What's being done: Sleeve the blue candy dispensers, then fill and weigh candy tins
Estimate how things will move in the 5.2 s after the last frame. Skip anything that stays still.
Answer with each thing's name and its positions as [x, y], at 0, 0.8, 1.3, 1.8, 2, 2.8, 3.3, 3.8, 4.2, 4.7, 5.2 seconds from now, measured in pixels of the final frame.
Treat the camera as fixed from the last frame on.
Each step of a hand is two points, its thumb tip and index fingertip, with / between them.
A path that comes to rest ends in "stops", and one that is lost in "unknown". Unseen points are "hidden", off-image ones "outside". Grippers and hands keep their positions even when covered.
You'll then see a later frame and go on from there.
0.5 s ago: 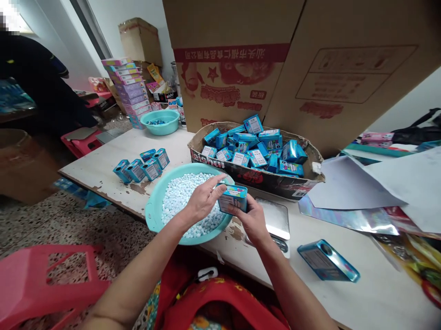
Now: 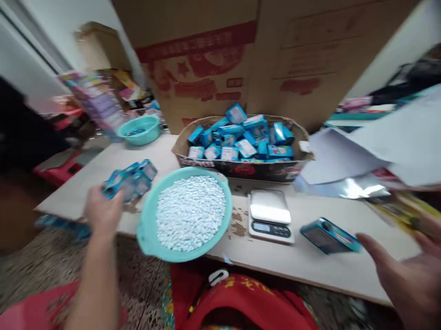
blue candy tin: [117, 190] [124, 201] stops
blue candy tin: [329, 237] [260, 195] [196, 200] [193, 201] [195, 198] [204, 195] [211, 199] [260, 192] [272, 204] stops
left hand: [124, 190]/[107, 188] [203, 216]/[199, 214] [168, 173]/[169, 177] [170, 167]/[174, 180] [169, 165]/[175, 178] [187, 180]/[187, 182] [204, 188]/[203, 186] [203, 211]/[198, 198] [214, 227]/[207, 210] [210, 230]/[204, 210] [205, 227]/[201, 209]
right hand: [346, 226]/[414, 210] [265, 199]/[273, 186] [191, 209]/[192, 194] [188, 210]/[189, 195] [192, 207]/[193, 191] [207, 203]/[207, 186] [215, 208]/[217, 190] [261, 199]/[265, 183] [275, 211]/[288, 194] [286, 158]/[293, 146] unknown

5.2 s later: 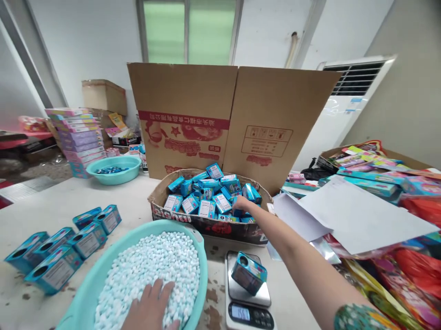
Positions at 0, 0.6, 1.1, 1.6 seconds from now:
blue candy tin: hidden [244, 230] [200, 279] [167, 259]
handful of white candies: hidden [167, 285] [144, 275] [146, 247]
left hand: [173, 319]/[172, 285] [171, 301]/[175, 280] [145, 252]/[147, 260] [147, 222]/[147, 229]

